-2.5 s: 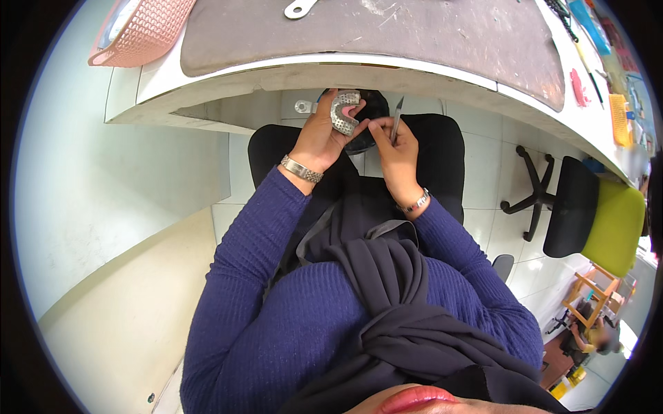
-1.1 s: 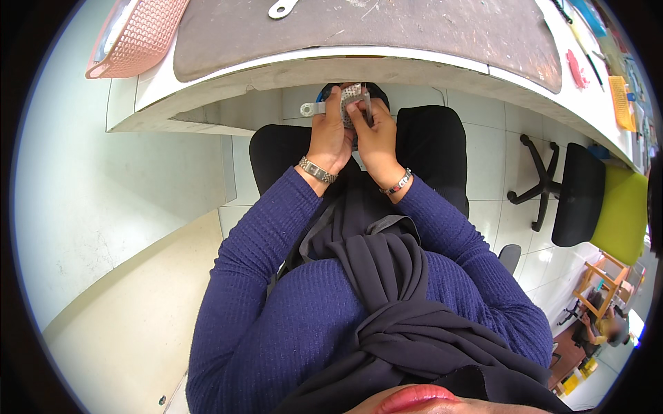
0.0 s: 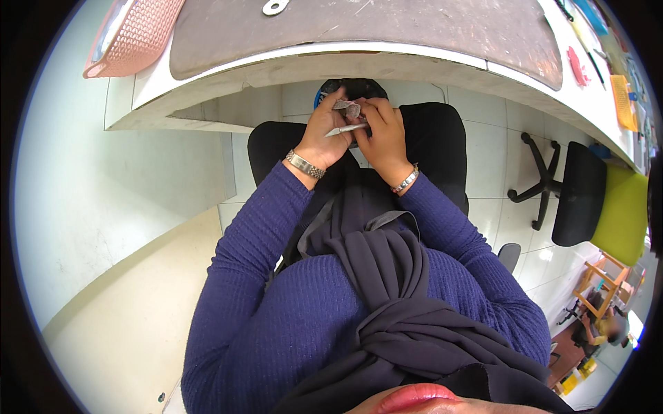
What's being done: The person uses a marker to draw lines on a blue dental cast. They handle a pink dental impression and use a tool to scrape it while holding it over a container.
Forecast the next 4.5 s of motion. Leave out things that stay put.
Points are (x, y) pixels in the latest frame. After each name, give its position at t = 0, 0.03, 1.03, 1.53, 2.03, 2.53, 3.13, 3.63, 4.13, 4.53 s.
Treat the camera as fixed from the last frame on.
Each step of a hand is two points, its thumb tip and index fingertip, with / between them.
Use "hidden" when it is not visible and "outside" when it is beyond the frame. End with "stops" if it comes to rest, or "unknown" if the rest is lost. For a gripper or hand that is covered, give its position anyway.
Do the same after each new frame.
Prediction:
perforated metal dental impression tray: (348, 110) (348, 110) (342, 97) (338, 105) (344, 99) (344, 100) (337, 116) stops
slim metal scraping knife: (350, 128) (349, 130) (570, 150) (595, 86) (640, 119) (380, 99) (352, 116) stops
small pink wax piece: (359, 105) (359, 105) (572, 105) (582, 79) (588, 77) stops
left hand: (338, 89)/(350, 96) (338, 89)/(349, 96) (336, 82)/(345, 84) (341, 93)/(342, 92) (335, 88)/(350, 87) (335, 87)/(355, 83) (334, 100)/(352, 100) (328, 98)/(350, 102) stops
right hand: (358, 121)/(358, 106) (357, 122)/(358, 106) (563, 104)/(565, 103) (587, 79)/(593, 77) (631, 122)/(629, 103) (383, 111)/(378, 106) (354, 121)/(349, 112) (352, 127)/(348, 119) (350, 127)/(346, 118) (349, 121)/(349, 115)

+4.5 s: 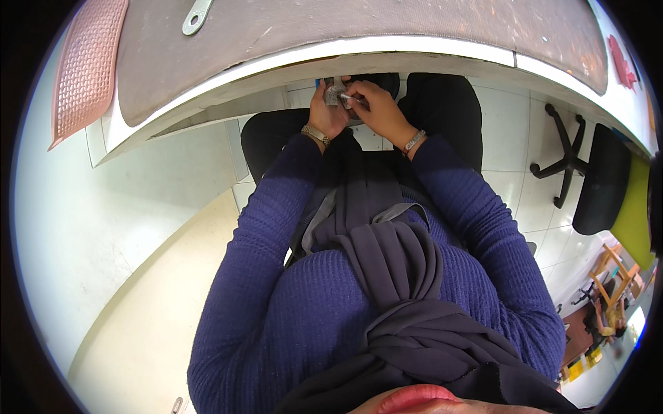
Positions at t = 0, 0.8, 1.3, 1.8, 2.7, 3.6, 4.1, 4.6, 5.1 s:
slim metal scraping knife: (353, 99) (356, 91) (356, 97) (358, 94) (355, 89) (356, 88) (358, 87) (360, 94) (363, 90)
left hand: (323, 80)/(349, 77) (324, 72)/(341, 70) (327, 70)/(340, 68) (326, 70)/(339, 68) (321, 72)/(335, 68) (322, 72)/(336, 67) (322, 72)/(338, 68) (315, 71)/(328, 69) (316, 71)/(327, 70)
right hand: (351, 102)/(351, 94) (358, 92)/(358, 84) (360, 100)/(359, 94) (359, 97)/(361, 91) (359, 91)/(358, 86) (359, 92)/(360, 86) (360, 91)/(362, 87) (361, 97)/(362, 93) (364, 93)/(366, 89)

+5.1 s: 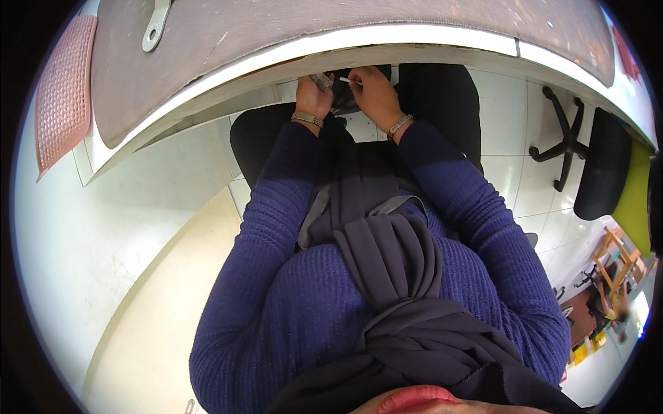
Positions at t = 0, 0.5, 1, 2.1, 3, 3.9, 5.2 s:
perforated metal dental impression tray: (322, 81) (321, 81) (327, 80) (339, 74) (330, 75) stops
left hand: (301, 64)/(313, 61) (301, 63)/(314, 60) (326, 68)/(325, 58) (338, 64)/(335, 53) (349, 75)/(331, 63) (347, 75)/(326, 63) (341, 80)/(328, 65)

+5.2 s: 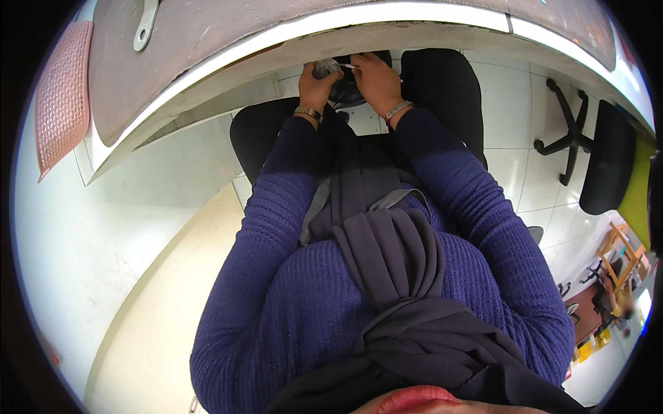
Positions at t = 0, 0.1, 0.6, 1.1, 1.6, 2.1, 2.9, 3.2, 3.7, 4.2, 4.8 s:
slim metal scraping knife: (350, 66) (350, 67) (348, 66) (351, 66) (351, 67) (362, 57) (355, 58) (353, 61) (352, 63) (352, 64) (354, 69)
left hand: (341, 74)/(327, 59) (340, 74)/(326, 60) (343, 76)/(329, 58) (341, 77)/(329, 58) (342, 77)/(329, 57) (334, 68)/(337, 56) (311, 55)/(333, 52) (320, 55)/(338, 53) (318, 54)/(338, 55) (317, 53)/(339, 57) (324, 55)/(337, 53)

